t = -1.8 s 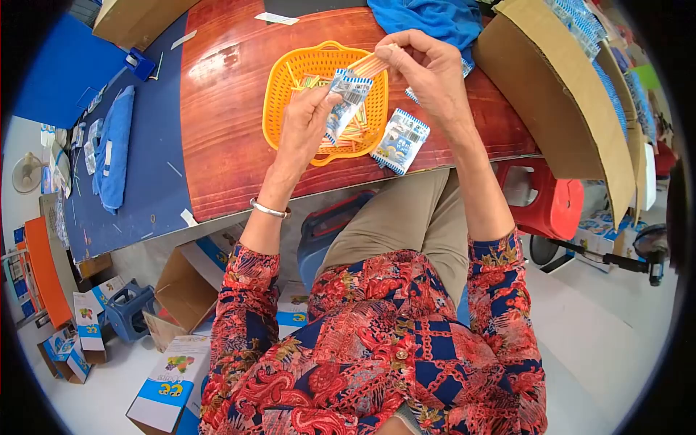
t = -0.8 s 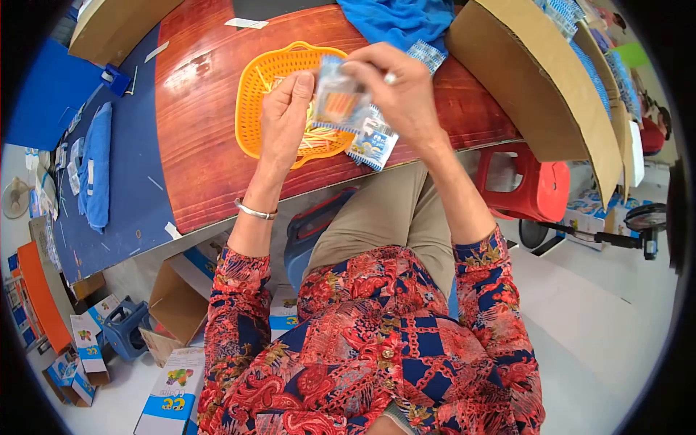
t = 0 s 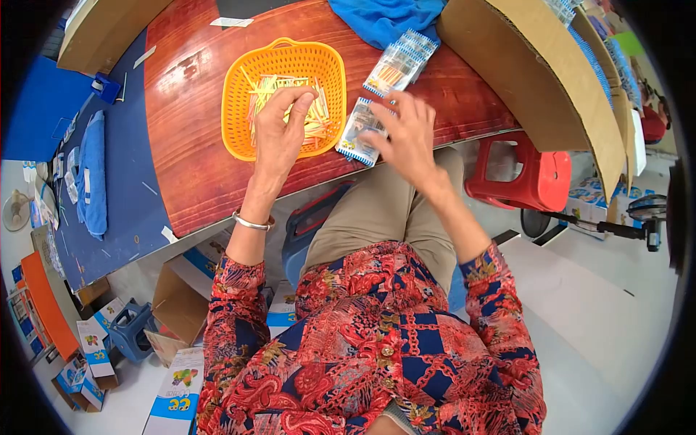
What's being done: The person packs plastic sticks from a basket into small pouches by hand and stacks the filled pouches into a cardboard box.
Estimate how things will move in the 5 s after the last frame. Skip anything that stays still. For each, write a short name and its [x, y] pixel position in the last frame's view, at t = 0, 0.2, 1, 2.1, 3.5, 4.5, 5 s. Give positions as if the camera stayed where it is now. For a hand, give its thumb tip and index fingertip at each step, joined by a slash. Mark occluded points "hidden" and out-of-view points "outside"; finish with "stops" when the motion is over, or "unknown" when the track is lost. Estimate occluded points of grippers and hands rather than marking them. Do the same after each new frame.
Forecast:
blue and white plastic pouch: [360, 132] [360, 132] [369, 133] [246, 87] [232, 117] [233, 114] [256, 106]
bunch of plastic sticks: hidden hidden hidden hidden hidden [281, 111] [290, 86]
left hand: [310, 95]/[313, 93] [314, 96]/[318, 94] [335, 112]/[335, 105] [241, 84]/[244, 70] [235, 111]/[240, 116] [237, 108]/[241, 110] [257, 97]/[277, 89]
right hand: [367, 136]/[374, 106] [366, 140]/[374, 120] [380, 123]/[386, 116] [377, 110]/[392, 95] [297, 129]/[296, 126] [283, 119]/[300, 113] [279, 92]/[285, 94]

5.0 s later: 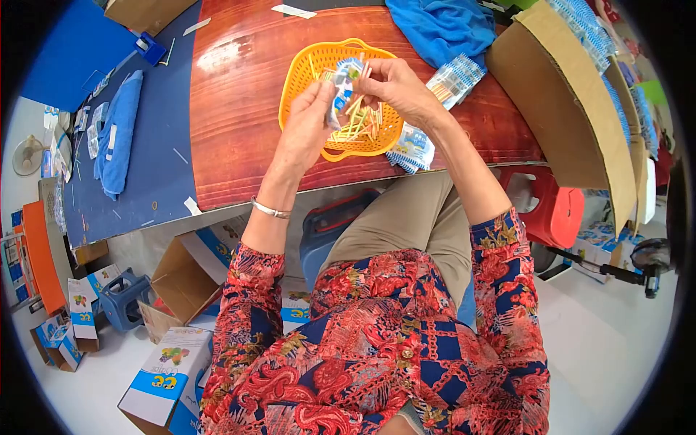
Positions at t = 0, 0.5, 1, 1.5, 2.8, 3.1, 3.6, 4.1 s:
blue and white plastic pouch: [343, 89] [362, 105] [358, 104] [362, 111] [362, 102] [364, 105] [372, 99] [361, 87]
bunch of plastic sticks: [360, 82] [362, 70] [347, 74] [334, 84] [399, 60] [399, 73] [376, 91] [360, 91]
left hand: [326, 84]/[344, 82] [355, 104]/[365, 102] [354, 100]/[362, 99] [357, 107]/[367, 105] [352, 99]/[358, 98] [353, 102]/[361, 99] [361, 96]/[368, 87] [337, 73]/[348, 66]
right hand: [349, 85]/[352, 88] [356, 94]/[348, 74] [352, 90]/[348, 79] [351, 87]/[345, 79] [420, 44]/[412, 44] [414, 51]/[404, 57] [384, 69]/[384, 67] [380, 76]/[379, 42]

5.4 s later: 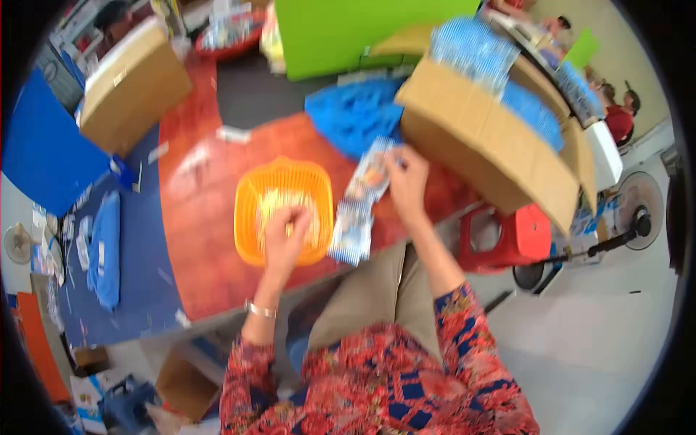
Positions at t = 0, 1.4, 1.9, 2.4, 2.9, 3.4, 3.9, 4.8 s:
blue and white plastic pouch: [351, 229] [349, 198] [331, 238] [299, 246] [239, 241] [238, 239] [257, 231] [257, 225]
bunch of plastic sticks: [371, 177] hidden hidden hidden [362, 189] stops
bunch of plastic sticks: hidden hidden hidden hidden hidden hidden [285, 183] [293, 207]
left hand: [306, 215]/[305, 212] [326, 210]/[342, 209] [318, 231]/[326, 222] [308, 238]/[309, 228] [232, 232]/[239, 234] [237, 230]/[242, 232] [260, 222]/[255, 221] [285, 195]/[290, 188]
right hand: [385, 156]/[385, 159] [351, 228]/[346, 206] [328, 220]/[323, 197] [309, 229]/[315, 227] [286, 204]/[274, 198] [277, 210]/[272, 207] [287, 193]/[296, 187] [300, 209]/[300, 198]

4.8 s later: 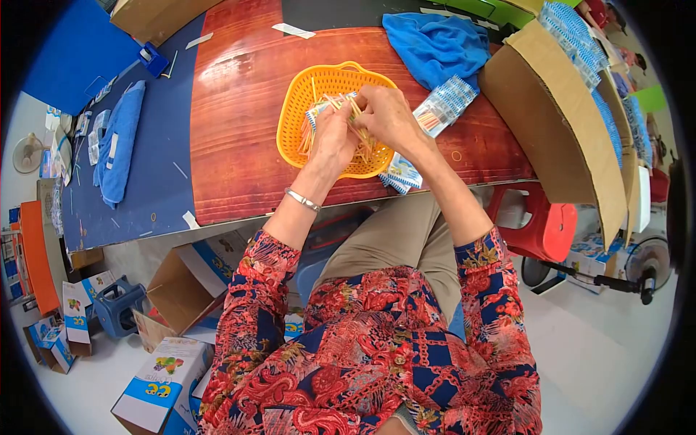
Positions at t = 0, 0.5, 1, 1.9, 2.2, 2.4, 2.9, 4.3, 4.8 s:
bunch of plastic sticks: [353, 114] [347, 120] [345, 127] [349, 139] [349, 131] [345, 127] [361, 137] [377, 124] [368, 131]
left hand: [346, 99]/[354, 93] [335, 99]/[349, 96] [343, 101]/[348, 96] [357, 113]/[363, 114] [337, 92]/[362, 110] [313, 85]/[365, 106] [357, 111]/[372, 129] [363, 121]/[363, 122] [373, 125]/[378, 135]
right hand: [362, 117]/[365, 106] [363, 110]/[367, 106] [367, 150]/[350, 93] [355, 156]/[338, 111] [352, 127]/[348, 87] [357, 123]/[350, 108] [365, 113]/[362, 113] [383, 102]/[381, 105] [366, 116]/[367, 107]

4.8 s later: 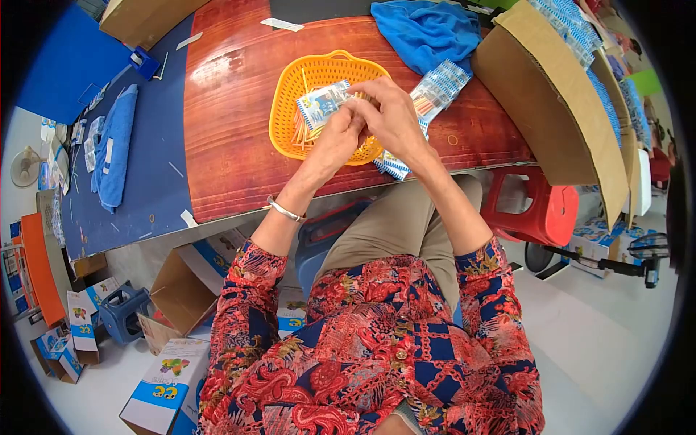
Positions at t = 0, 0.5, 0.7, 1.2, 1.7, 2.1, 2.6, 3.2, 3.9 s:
blue and white plastic pouch: [324, 103] [324, 103] [324, 103] [339, 97] [342, 100] [355, 101] [356, 108] [356, 101] [449, 91]
bunch of plastic sticks: [360, 117] [363, 122] [362, 118] [366, 108] [362, 103] [402, 64] [385, 83] [353, 110] [441, 94]
left hand: [365, 111]/[371, 121] [367, 111]/[375, 121] [367, 111]/[370, 101] [336, 102]/[322, 75] [336, 88]/[334, 88] [335, 88]/[342, 88] [340, 95]/[347, 90] [333, 83]/[340, 80] [345, 99]/[348, 96]
right hand: [357, 102]/[358, 93] [361, 100]/[359, 99] [367, 90]/[371, 85] [366, 91]/[369, 87] [361, 104]/[363, 98] [407, 58]/[403, 57] [387, 79]/[383, 78] [365, 79]/[369, 67] [454, 77]/[454, 72]

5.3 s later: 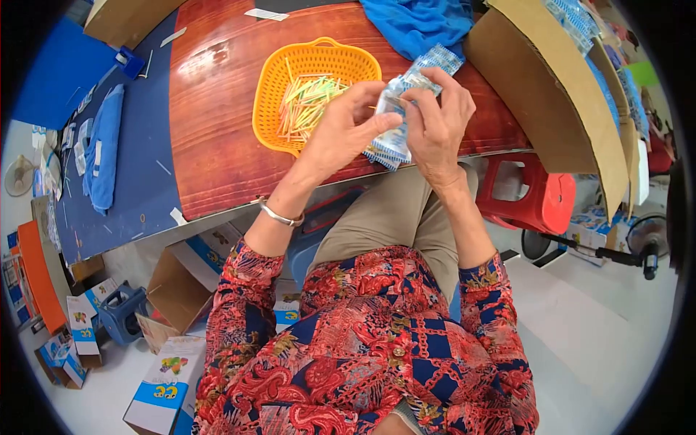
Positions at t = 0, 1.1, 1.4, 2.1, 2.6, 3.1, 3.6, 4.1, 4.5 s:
blue and white plastic pouch: [393, 112] [285, 95] [286, 95] [308, 112] hidden hidden hidden hidden hidden
bunch of plastic sticks: hidden hidden hidden [337, 64] [330, 64] [329, 83] [333, 95] [334, 88] [344, 93]
left hand: [388, 108]/[392, 97] [276, 93]/[275, 92] [276, 92]/[275, 93] [303, 107]/[296, 99] [337, 59]/[358, 65] [337, 71]/[347, 71] [344, 80]/[350, 77] [348, 85]/[335, 70] [349, 95]/[347, 80]
right hand: [408, 101]/[410, 94] [324, 110]/[310, 105] [311, 120]/[303, 110] [331, 74]/[340, 77] [339, 77]/[343, 71] [350, 94]/[344, 73] [345, 114]/[325, 63] [340, 84]/[334, 70] [346, 75]/[346, 79]

